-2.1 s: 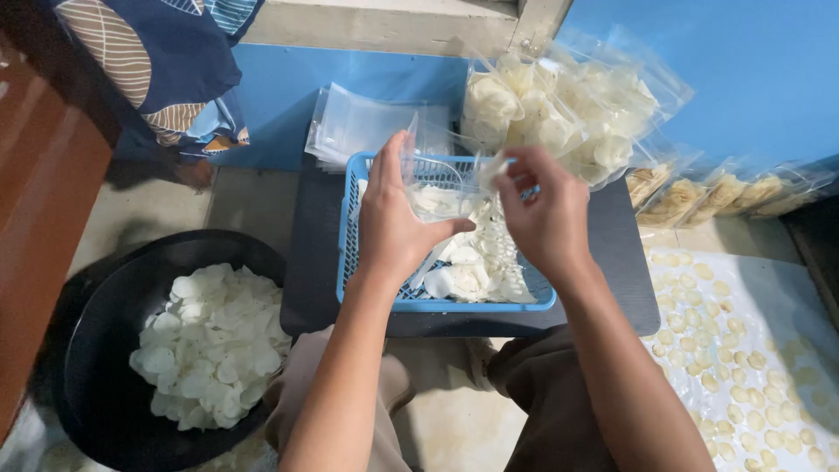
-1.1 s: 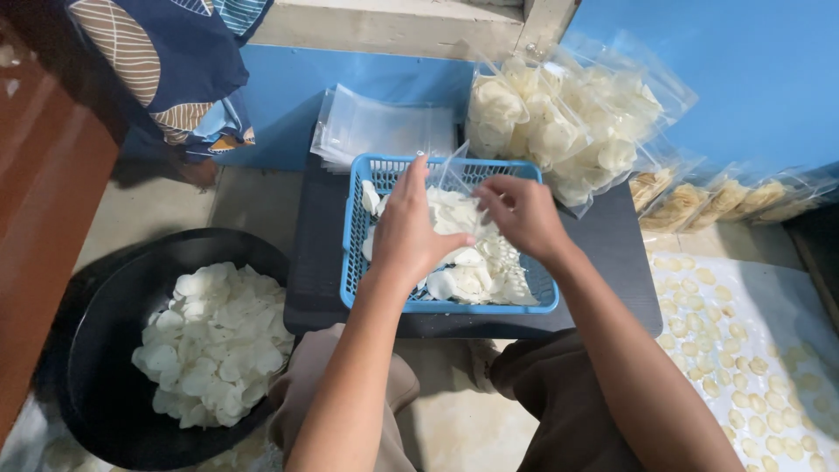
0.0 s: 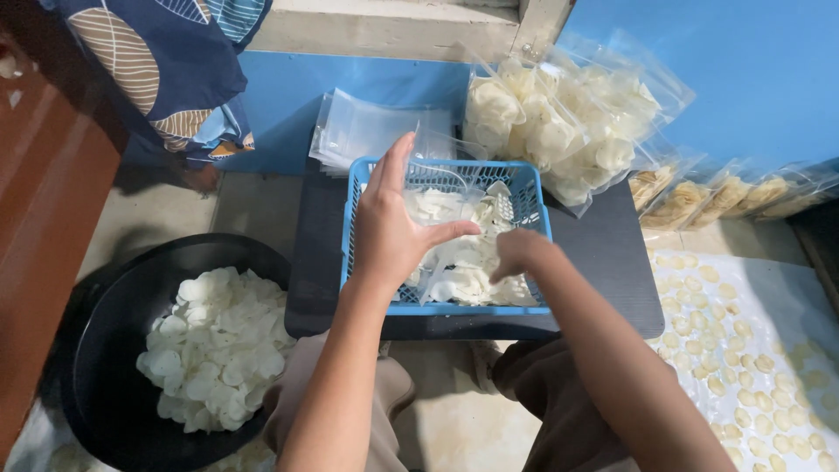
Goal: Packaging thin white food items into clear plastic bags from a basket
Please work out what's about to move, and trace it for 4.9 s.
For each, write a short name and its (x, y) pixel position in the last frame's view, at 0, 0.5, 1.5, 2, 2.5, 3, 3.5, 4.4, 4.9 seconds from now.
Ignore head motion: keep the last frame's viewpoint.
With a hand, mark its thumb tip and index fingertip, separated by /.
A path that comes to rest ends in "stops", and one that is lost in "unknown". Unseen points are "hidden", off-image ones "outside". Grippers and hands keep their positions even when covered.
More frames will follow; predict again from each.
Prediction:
left hand: (480, 232)/(410, 135) (482, 234)/(413, 138) (483, 238)/(419, 140) (484, 240)/(421, 143) (491, 242)/(428, 136) (490, 255)/(440, 147) (482, 249)/(426, 147) (483, 248)/(429, 149) (487, 249)/(435, 148)
right hand: (494, 283)/(509, 265) (501, 273)/(503, 260) (490, 255)/(488, 246) (488, 292)/(486, 276) (511, 175)/(507, 160) (476, 194)/(469, 180) (497, 218)/(496, 205) (483, 269)/(483, 270) (482, 249)/(485, 258)

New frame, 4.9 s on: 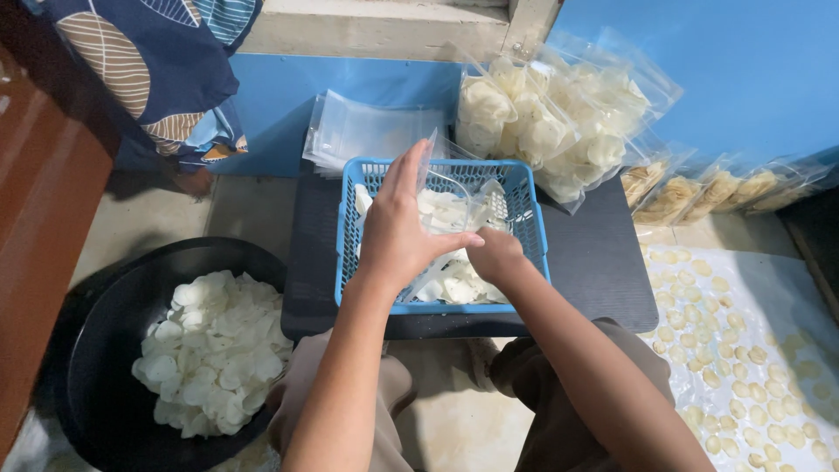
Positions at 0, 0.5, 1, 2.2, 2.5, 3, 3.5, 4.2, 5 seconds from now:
clear zip plastic bag: (443, 212) (452, 215) (439, 204) (474, 137) (474, 132) (467, 133) (494, 159) (465, 185) (386, 200)
left hand: (480, 243)/(426, 144) (488, 244)/(434, 143) (487, 204)/(402, 121) (388, 155)/(440, 128) (481, 220)/(456, 158) (471, 220)/(443, 132) (456, 198)/(393, 104) (430, 177)/(363, 111) (440, 205)/(314, 135)
right hand: (476, 246)/(480, 254) (537, 139)/(550, 112) (480, 181)/(499, 112) (479, 204)/(485, 166) (543, 163)/(503, 149) (526, 161)/(493, 159) (522, 158)/(505, 150) (478, 192)/(483, 130) (461, 252)/(459, 236)

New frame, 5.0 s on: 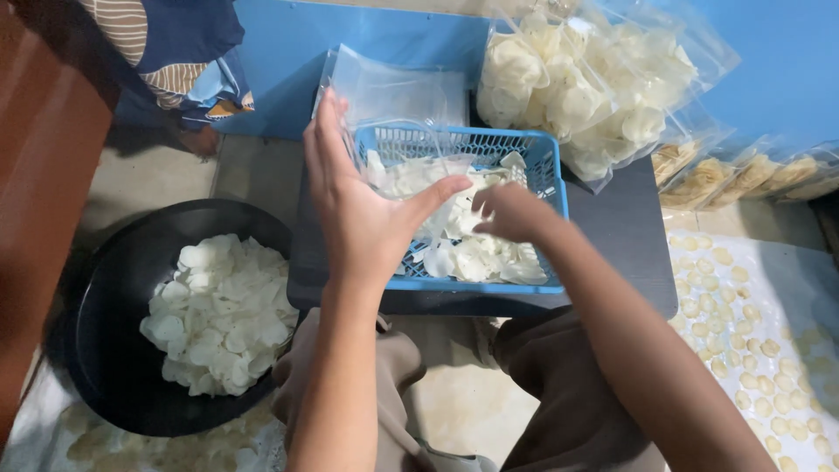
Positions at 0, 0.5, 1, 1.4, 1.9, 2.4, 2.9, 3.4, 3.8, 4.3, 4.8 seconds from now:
clear zip plastic bag: (409, 170) (407, 178) (466, 188) (446, 175) (375, 134) (390, 153) (465, 190) (471, 197) (409, 158) (336, 128) (301, 121)
thin white chip: hidden (495, 181) (467, 175) hidden hidden hidden hidden hidden hidden hidden hidden
thin white chip: hidden hidden hidden hidden hidden (464, 143) (519, 123) hidden hidden hidden hidden
left hand: (468, 178)/(332, 93) (464, 178)/(334, 98) (526, 222)/(426, 107) (507, 201)/(399, 102) (462, 146)/(295, 88) (463, 163)/(317, 94) (523, 223)/(415, 115) (526, 224)/(435, 113) (471, 159)/(344, 99) (430, 141)/(250, 97) (403, 128)/(208, 94)
right hand: (477, 231)/(476, 214) (503, 185)/(502, 176) (506, 141)/(515, 127) (523, 120)/(516, 122) (436, 238)/(442, 214) (480, 159)/(480, 126) (538, 117)/(563, 109) (526, 97)/(522, 103) (483, 179)/(480, 174) (404, 200)/(408, 189) (395, 169)/(412, 143)

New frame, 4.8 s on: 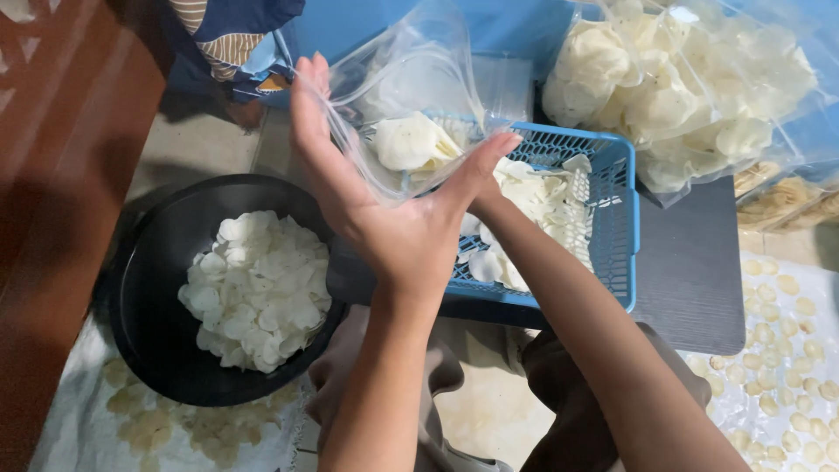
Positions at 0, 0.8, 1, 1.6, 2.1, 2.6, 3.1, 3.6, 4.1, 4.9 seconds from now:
clear zip plastic bag: (406, 115) (414, 119) (428, 124) (524, 188) (548, 211) (579, 236) (548, 227) (531, 244) (539, 255) (553, 254)
left hand: (514, 132)/(314, 77) (510, 140)/(331, 82) (516, 143)/(345, 81) (588, 195)/(479, 108) (599, 232)/(504, 136) (609, 291)/(560, 168) (602, 269)/(545, 134) (520, 190)/(534, 180) (499, 199)/(513, 207) (517, 219)/(547, 220)
right hand: (450, 163)/(470, 136) (428, 205)/(433, 194) (432, 220)/(436, 212) (504, 273)/(511, 268) (589, 278)/(582, 267) (656, 219)/(694, 161) (587, 223)/(553, 199) (584, 216)/(554, 199) (583, 219)/(577, 209) (653, 186)/(649, 179)

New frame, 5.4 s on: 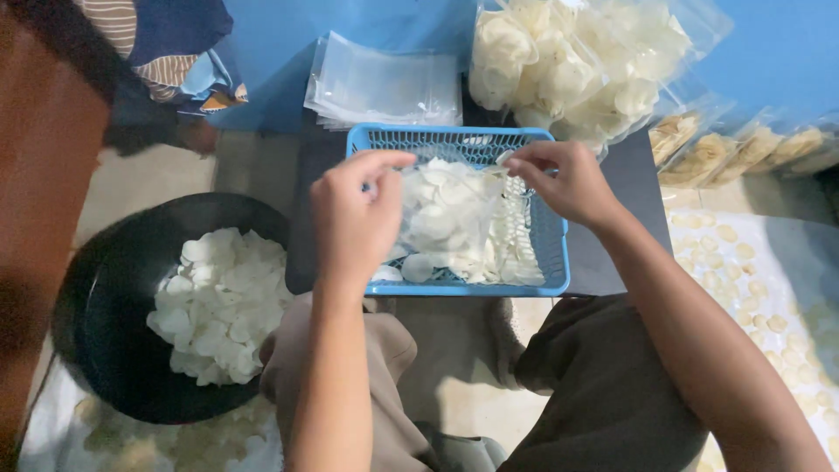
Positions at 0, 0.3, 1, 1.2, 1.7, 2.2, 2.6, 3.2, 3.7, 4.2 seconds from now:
clear zip plastic bag: (448, 210) (437, 194) (434, 180) (427, 188) (448, 204) (449, 205) (461, 203) (438, 196) (428, 197) (447, 208)
left hand: (384, 179)/(417, 164) (358, 173)/(384, 142) (358, 163)/(365, 129) (359, 168)/(377, 145) (396, 182)/(423, 166) (417, 188)/(422, 166) (452, 191)/(447, 162) (416, 185)/(415, 162) (401, 194)/(406, 173) (426, 193)/(427, 168)
right hand: (513, 165)/(508, 160) (478, 243)/(468, 211) (488, 187)/(484, 197) (482, 207)/(478, 201) (503, 212)/(488, 217) (510, 208)/(498, 198) (525, 151)/(533, 141) (506, 153)/(501, 146) (478, 179)/(471, 180) (503, 130)/(495, 100)

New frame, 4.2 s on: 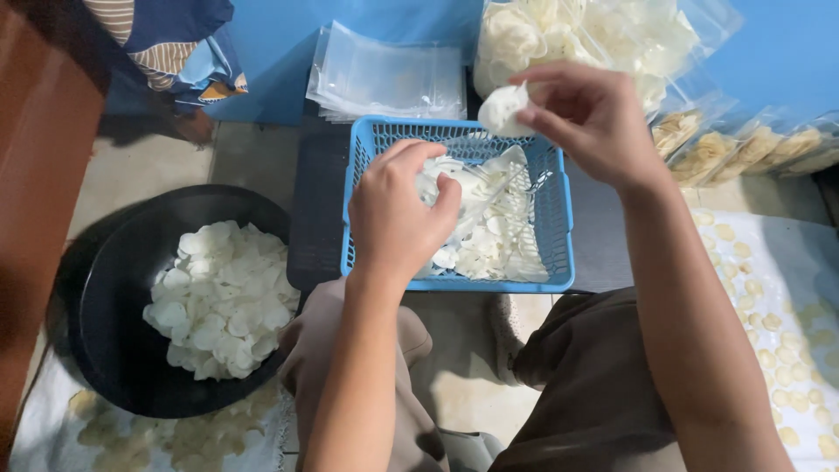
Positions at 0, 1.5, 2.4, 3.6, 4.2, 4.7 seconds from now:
clear zip plastic bag: (461, 197) (458, 138) (494, 130) (511, 117) (500, 117) (496, 133)
left hand: (441, 181)/(441, 155) (460, 195)/(351, 63) (430, 160)/(444, 94) (432, 160)/(488, 111) (489, 210)/(497, 133) (472, 175)/(469, 123)
right hand: (519, 118)/(513, 86) (521, 136)/(519, 130) (573, 108)/(553, 34) (563, 119)/(515, 100) (537, 147)/(528, 97) (576, 120)/(544, 58)

